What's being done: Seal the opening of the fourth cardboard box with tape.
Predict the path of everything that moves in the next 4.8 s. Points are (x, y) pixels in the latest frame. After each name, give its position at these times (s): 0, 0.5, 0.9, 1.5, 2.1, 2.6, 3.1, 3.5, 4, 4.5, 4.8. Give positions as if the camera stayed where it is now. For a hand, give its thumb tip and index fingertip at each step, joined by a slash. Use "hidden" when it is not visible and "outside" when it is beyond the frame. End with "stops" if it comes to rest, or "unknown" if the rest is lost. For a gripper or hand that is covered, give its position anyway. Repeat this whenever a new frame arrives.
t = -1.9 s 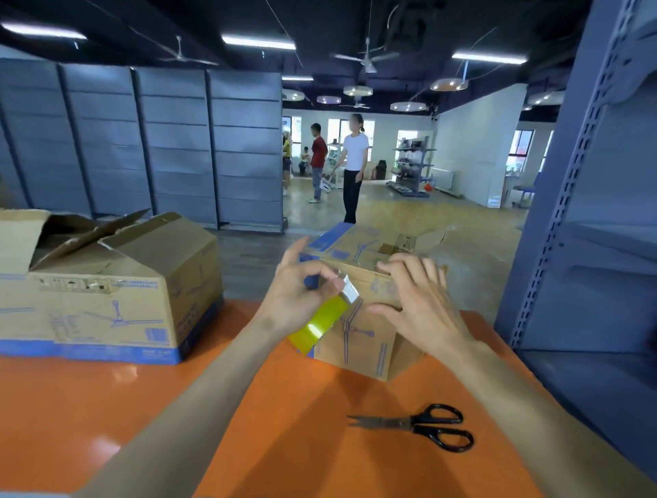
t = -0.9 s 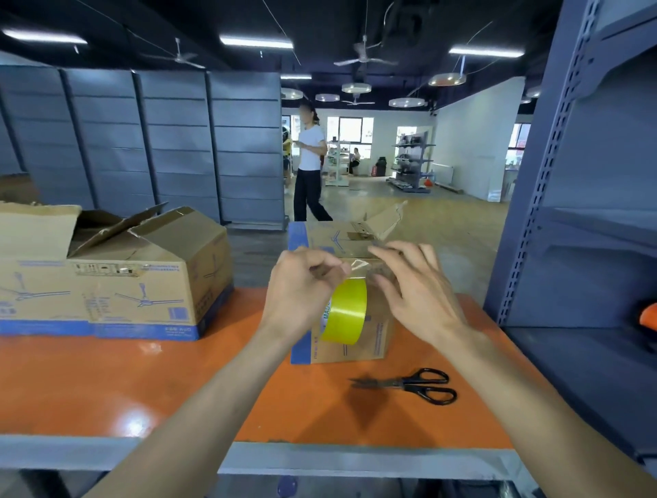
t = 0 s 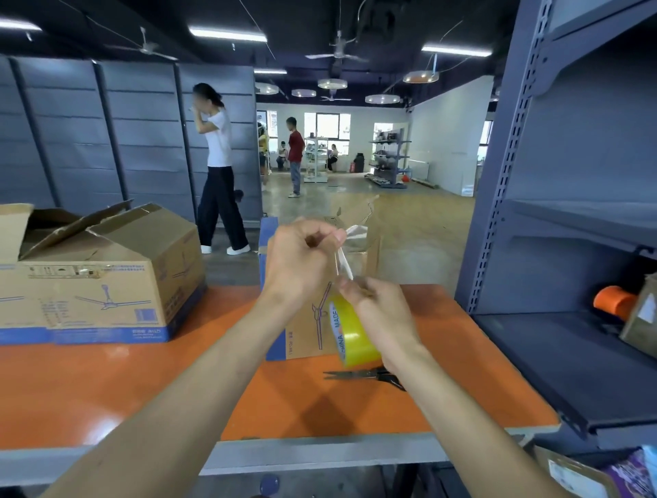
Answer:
yellow tape roll: (353, 330) (339, 309) (335, 306) (333, 306) (332, 309) (334, 313) (328, 337) (330, 338) (332, 337) (328, 333) (317, 333)
black-handled scissors: (379, 374) (379, 374) (379, 374) (379, 374) (379, 374) (379, 374) (379, 374) (379, 374) (384, 374) (408, 339) (398, 317)
left hand: (338, 232)/(343, 243) (325, 221)/(323, 236) (324, 225)/(318, 236) (329, 234)/(305, 224) (337, 245)/(336, 250) (336, 245)/(336, 242) (338, 254)/(330, 242) (322, 270)/(323, 251) (324, 289)/(311, 300) (325, 294)/(324, 301) (319, 289)/(318, 299)
right hand: (338, 275)/(335, 286) (337, 264)/(333, 269) (334, 260)/(329, 266) (333, 266)/(330, 277) (336, 268)/(330, 269) (337, 286)/(345, 274) (331, 298)/(332, 300) (364, 321)/(348, 319) (408, 377)/(379, 363) (426, 347)/(411, 340) (404, 330)/(395, 317)

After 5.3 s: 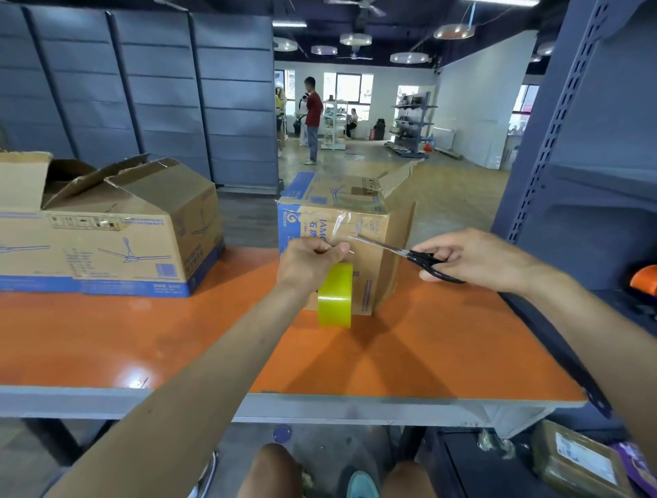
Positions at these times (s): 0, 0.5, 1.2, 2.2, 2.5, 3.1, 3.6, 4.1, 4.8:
yellow tape roll: (335, 296) (334, 295) (331, 295) (310, 293) (292, 290) (306, 293) (332, 298) (335, 292) (332, 271)
black-handled scissors: (414, 257) (405, 248) (393, 332) stops
left hand: (344, 244)/(330, 264) (344, 243)/(330, 260) (338, 230)/(333, 263) (325, 235)/(318, 260) (308, 237)/(298, 258) (314, 235)/(310, 258) (331, 250)/(332, 256) (329, 239)/(329, 246) (320, 174)/(317, 193)
right hand: (414, 276)/(405, 257) (416, 265)/(404, 250) (400, 282)/(385, 285) (338, 232)/(342, 203) (334, 210)/(339, 209) (346, 238)/(339, 199) (350, 264)/(345, 253) (337, 276)/(346, 239) (332, 221)/(328, 226)

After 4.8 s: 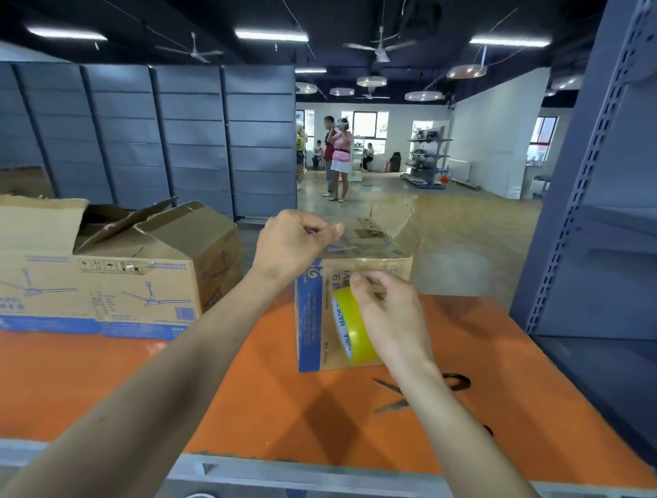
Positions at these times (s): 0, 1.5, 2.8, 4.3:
yellow tape roll: (355, 324) (350, 333) (348, 350) (355, 350)
left hand: (343, 222)/(339, 242) (356, 247)/(346, 261) (361, 267)/(352, 246) (351, 307)/(344, 308)
right hand: (355, 271)/(350, 276) (350, 283)/(346, 283) (351, 320)/(358, 300) (448, 413)/(412, 382)

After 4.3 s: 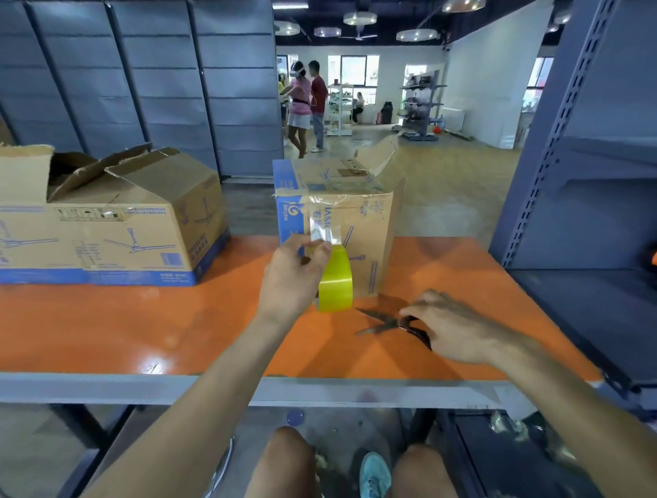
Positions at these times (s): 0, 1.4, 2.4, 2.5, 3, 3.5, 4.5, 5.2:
yellow tape roll: (335, 279) (328, 280) (324, 277) (324, 278) (316, 292) (298, 291) (308, 278) (316, 296)
black-handled scissors: (401, 323) (392, 237) (403, 315) stops
left hand: (329, 238)/(324, 243) (327, 233)/(333, 242) (327, 231)/(331, 243) (327, 232)/(332, 243) (324, 245)/(328, 252) (316, 247)/(324, 251) (302, 232)/(311, 233) (303, 175)/(312, 183)
right hand: (422, 332)/(391, 308) (402, 254)/(383, 237) (403, 277)/(389, 281) (363, 234)/(354, 231) (322, 195)/(315, 182) (308, 204)/(323, 189) (336, 253)/(335, 225) (316, 256)/(322, 234)

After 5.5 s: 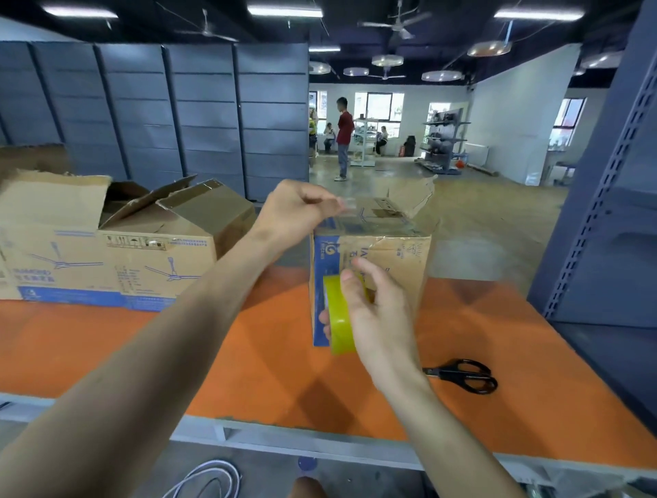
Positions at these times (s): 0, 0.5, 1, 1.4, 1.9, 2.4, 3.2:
left hand: (345, 199)/(348, 205) (338, 200)/(334, 219) (337, 210)/(323, 229) (336, 198)/(326, 217) (328, 217)/(310, 180) (345, 237)/(346, 226) (346, 243)/(348, 225)
right hand: (345, 270)/(348, 254) (339, 265)/(342, 251) (337, 273)/(339, 259) (340, 268)/(340, 255) (336, 279)/(336, 264) (338, 278)/(341, 263) (338, 276)/(341, 280)

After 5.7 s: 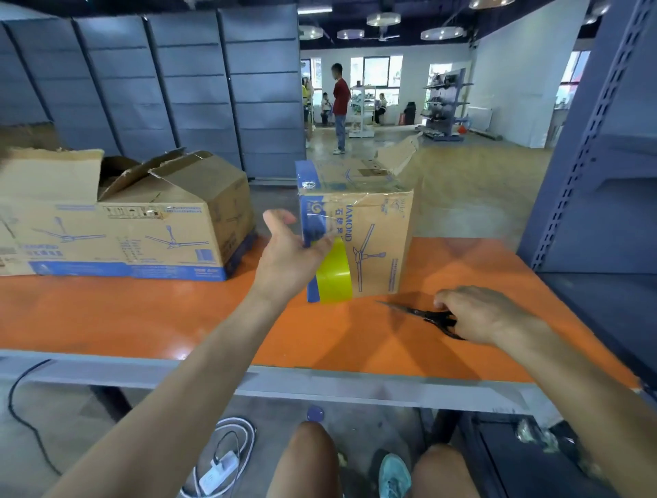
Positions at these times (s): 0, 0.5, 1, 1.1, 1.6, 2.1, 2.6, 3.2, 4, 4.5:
yellow tape roll: (333, 271) (327, 269) (326, 268) (326, 269) (319, 268) (316, 268) (305, 282) (297, 285) (317, 282) (322, 302)
black-handled scissors: (432, 317) (415, 259) (404, 237) (401, 237) (411, 254) (395, 311) stops
small cardboard box with blue stripe: (356, 226) (356, 226) (356, 226) (356, 226) (356, 226) (356, 226) (357, 229) (358, 230) (347, 217) (340, 221)
left hand: (338, 232)/(297, 223) (327, 230)/(327, 238) (321, 229)/(323, 240) (324, 228)/(325, 239) (317, 228)/(320, 238) (317, 227)/(318, 240) (320, 241)/(315, 249) (304, 245)/(308, 249) (318, 240)/(323, 243) (326, 260)/(330, 265)
right hand: (457, 318)/(440, 310) (437, 270)/(415, 260) (418, 248)/(399, 241) (416, 246)/(397, 241) (426, 261)/(411, 257) (387, 266)/(370, 268) (324, 209)/(320, 183) (312, 224)/(327, 186) (312, 221)/(322, 193) (317, 197)/(322, 195)

